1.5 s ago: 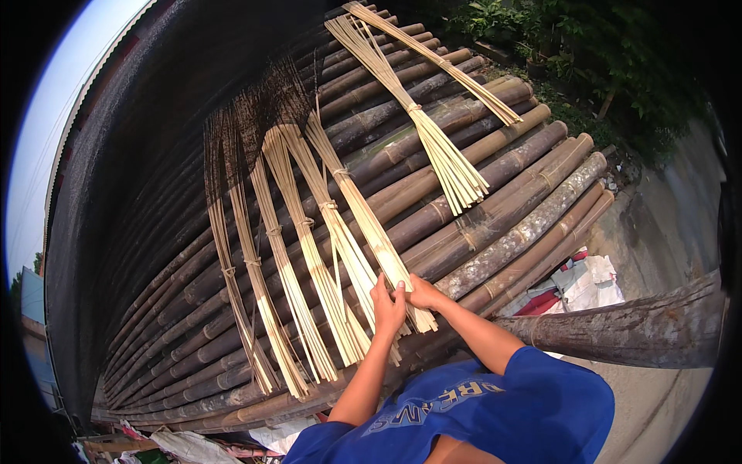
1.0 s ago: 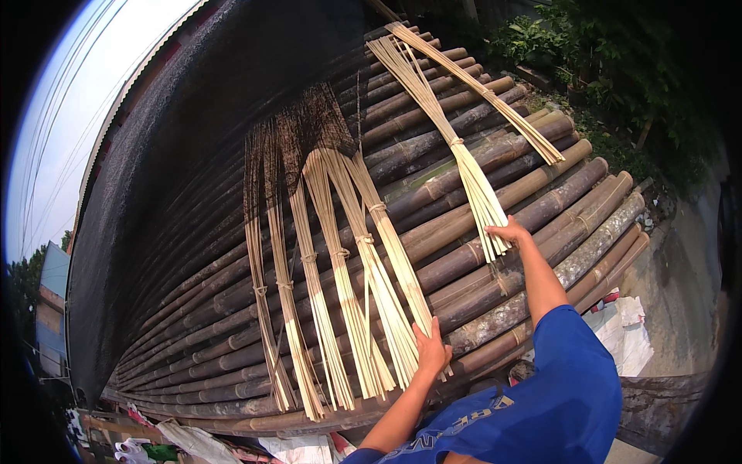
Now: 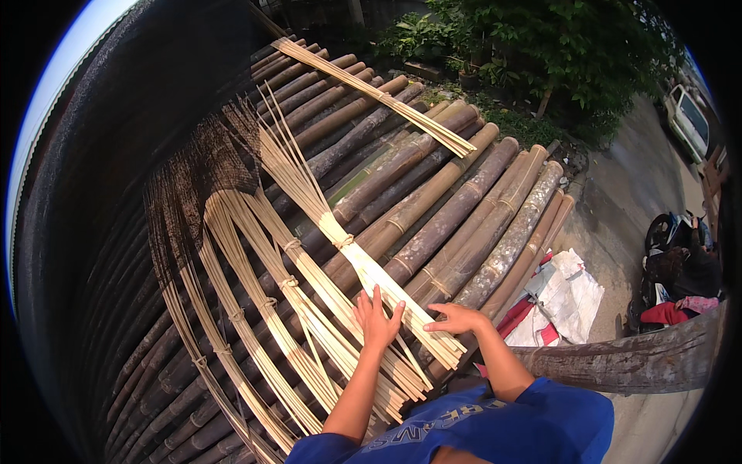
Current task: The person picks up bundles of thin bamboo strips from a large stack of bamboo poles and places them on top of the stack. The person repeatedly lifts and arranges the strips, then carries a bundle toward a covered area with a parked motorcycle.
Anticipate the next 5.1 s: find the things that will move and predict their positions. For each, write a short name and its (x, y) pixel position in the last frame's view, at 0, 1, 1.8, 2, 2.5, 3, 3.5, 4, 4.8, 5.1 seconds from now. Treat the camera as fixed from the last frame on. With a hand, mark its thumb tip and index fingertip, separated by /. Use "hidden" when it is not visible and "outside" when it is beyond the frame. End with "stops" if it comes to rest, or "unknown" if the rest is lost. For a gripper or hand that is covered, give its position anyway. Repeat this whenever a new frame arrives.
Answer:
slim tied bundle of pale bamboo strips: (380, 96) (376, 128) (352, 216) (359, 226) (239, 219) stops
left hand: (403, 306)/(374, 287) (409, 299)/(372, 309) (418, 315)/(378, 310) (426, 334)/(393, 317) (550, 353)/(552, 319) (548, 354)/(548, 325) (513, 394)/(519, 366) (503, 362)/(500, 366) (517, 137)/(513, 141) (488, 118)/(486, 123)
right hand: (426, 326)/(431, 306) (429, 225)/(425, 223) (423, 302)/(420, 294) (440, 295)/(446, 279) (464, 388)/(464, 382) (589, 375)/(579, 375) (697, 277)/(697, 279) (671, 144)/(674, 146) (593, 56)/(593, 58) (557, 31)/(556, 31)

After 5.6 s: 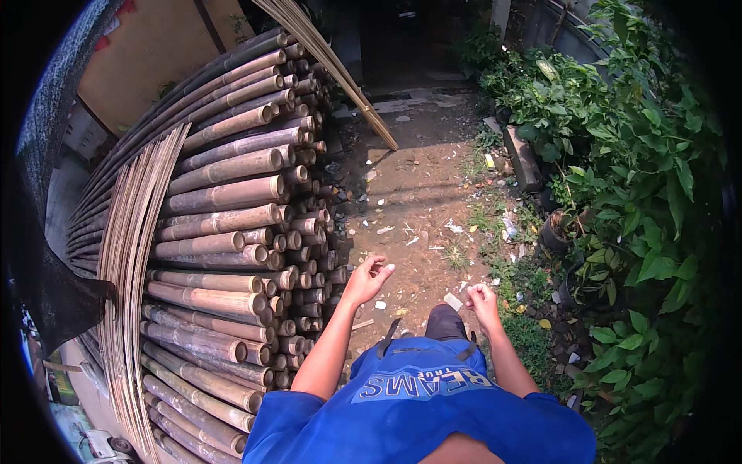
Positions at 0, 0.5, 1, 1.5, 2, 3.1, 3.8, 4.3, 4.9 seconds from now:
bundle of dark-backed bamboo strips: (311, 46) (311, 46) (311, 46) (277, 35) (288, 32) outside (265, 56) (209, 113) (198, 152)
tied bundle of long bamboo strips: hidden (308, 27) (308, 27) (308, 27) (299, 25) outside (247, 58) (192, 131) (198, 172)
tied bundle of long bamboo strips: hidden (308, 27) (308, 27) (308, 27) (298, 25) outside (262, 46) (201, 113) (198, 165)
tied bundle of long pale bamboo strips: hidden (308, 27) (308, 27) (308, 27) (296, 27) outside (264, 50) (203, 118) (203, 169)
left hand: (391, 268)/(381, 260) (357, 133)/(343, 137) (338, 78)/(326, 87) (329, 71)/(325, 76) (326, 56)/(316, 67) (325, 9)/(318, 14) (285, 51)/(278, 61) (223, 120)/(219, 126) (198, 204)/(216, 224)
right hand: (468, 287)/(469, 291) (435, 125)/(437, 126) (380, 71)/(380, 74) (353, 62)/(352, 66) (340, 66)/(329, 72) (344, 17)/(333, 20) (311, 30)/(295, 42) (242, 84)/(234, 99) (199, 170)/(189, 177)

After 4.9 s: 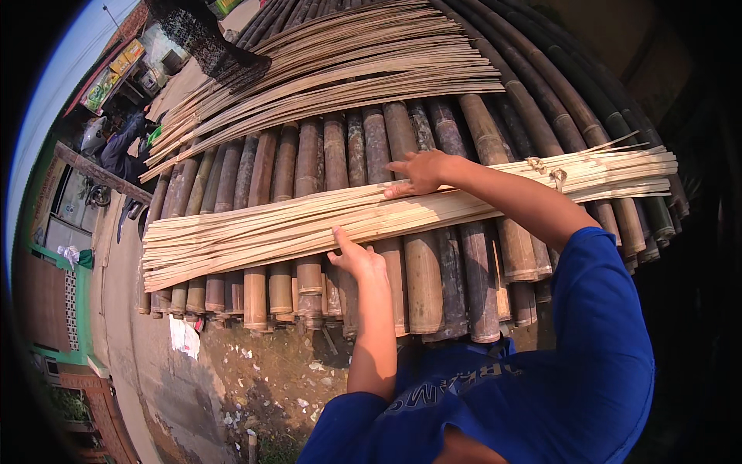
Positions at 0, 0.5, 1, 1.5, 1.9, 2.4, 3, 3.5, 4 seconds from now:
bundle of dark-backed bamboo strips: (388, 220) (401, 212) (317, 235) (301, 130) (380, 123) (338, 142) stops
tied bundle of long bamboo strips: (388, 195) (398, 178) (392, 174) stops
tied bundle of long bamboo strips: (388, 204) (400, 187) (290, 197) (290, 197) (290, 197) (414, 176) (414, 186) (378, 211) (345, 230)
tied bundle of long pale bamboo strips: (388, 211) (401, 198) (302, 210) (302, 210) (302, 210) (416, 189) (413, 202) (377, 251) (348, 267)
left hand: (330, 229)/(332, 246) (271, 239)/(265, 255) (204, 250)/(210, 230) (196, 145)/(184, 176) (268, 149)/(262, 155) (348, 224)/(328, 184) (266, 232)/(260, 204) (341, 279)/(320, 241) (289, 226)/(292, 222)
right hand: (387, 202)/(390, 165) (463, 218)/(458, 187) (517, 223)/(507, 183) (479, 130)/(473, 101) (431, 124)/(429, 100) (464, 219)/(461, 165) (521, 203)/(511, 177) (470, 225)/(465, 187) (489, 229)/(477, 201)

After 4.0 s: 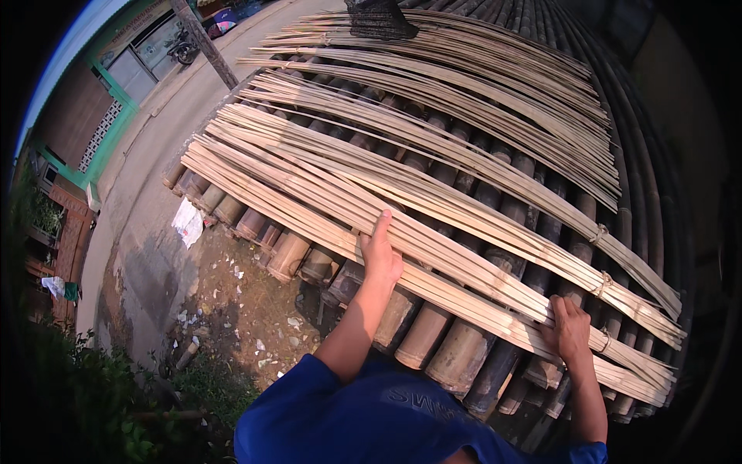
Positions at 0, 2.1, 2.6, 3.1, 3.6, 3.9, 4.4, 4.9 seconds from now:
bundle of dark-backed bamboo strips: (464, 157) (464, 157) (464, 157) (464, 157) (464, 157) (464, 157) (464, 157) (520, 131)
tied bundle of long bamboo strips: (429, 246) (415, 223) (407, 201) (437, 226) stops
tied bundle of long pale bamboo strips: (412, 282) (394, 275) (372, 260) (376, 253) (392, 248) (412, 281) (415, 275) (393, 262)
left hand: (383, 210)/(384, 205) (321, 241)/(346, 233) (335, 233)/(344, 235) (341, 214)/(354, 210) (334, 224)/(365, 214) (326, 247)/(350, 234) (339, 233)/(350, 234) (332, 237)/(304, 235)
right hand: (544, 328)/(553, 300) (538, 305)/(532, 307) (547, 277)/(552, 252) (495, 334)/(498, 315) (515, 319)/(520, 315) (490, 339)/(498, 301) (521, 199)/(532, 170) (578, 179)/(583, 157)

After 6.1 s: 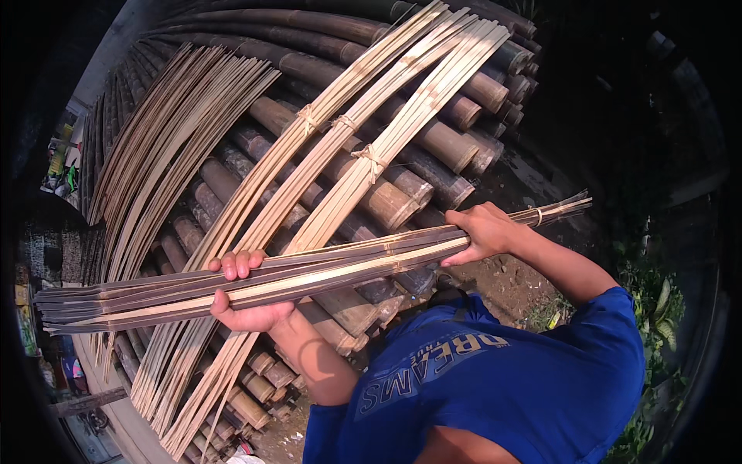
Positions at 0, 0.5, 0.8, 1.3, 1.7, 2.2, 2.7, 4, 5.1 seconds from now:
bundle of dark-backed bamboo strips: (330, 269) (545, 178) (550, 82) (505, 33) (519, 53) outside stops
tied bundle of long bamboo strips: (269, 168) (269, 168) (269, 168) (269, 168) (269, 168) (269, 168) (212, 221) (334, 233) (204, 225)
left hand: (219, 295)/(214, 266) (552, 184)/(524, 128) (591, 111)/(562, 86) (533, 189)/(522, 177) (450, 214)/(435, 200) (341, 260)/(327, 244) (249, 316)/(244, 303) (184, 324)/(189, 297) (140, 343)/(143, 317)
right hand: (448, 265)/(458, 228) (520, 214)/(527, 182) (543, 211)/(552, 197) (518, 181)/(534, 165) (518, 175)/(538, 159) (294, 143)/(266, 119) (253, 184)/(232, 176) (349, 253)/(358, 203) (235, 205)/(182, 217)

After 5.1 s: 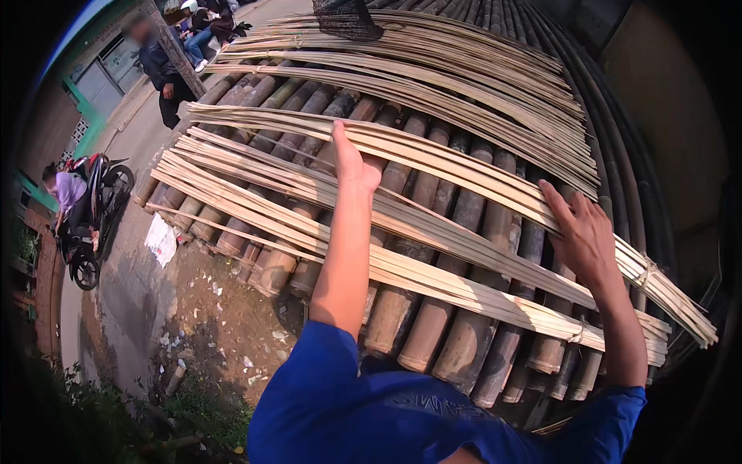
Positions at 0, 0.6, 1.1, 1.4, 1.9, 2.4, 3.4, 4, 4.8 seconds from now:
tied bundle of long bamboo strips: (417, 226) (417, 226) (465, 257) (400, 233) (375, 235) (462, 219) (472, 307) (494, 295) (453, 344)
left hand: (331, 130)/(359, 127) (296, 206)/(305, 198) (284, 203)/(321, 176) (360, 204)/(379, 205) (319, 215)/(359, 194) (343, 124)/(382, 106) (306, 78)/(333, 54) (370, 100)/(429, 67) (257, 127)/(282, 62)
right hand: (560, 253)/(547, 204) (484, 284)/(489, 235) (498, 297)/(496, 258) (534, 344)/(517, 346) (516, 362)/(540, 335) (545, 342)/(569, 318) (490, 347)/(502, 343) (492, 343)/(507, 334) (458, 384)/(474, 358)

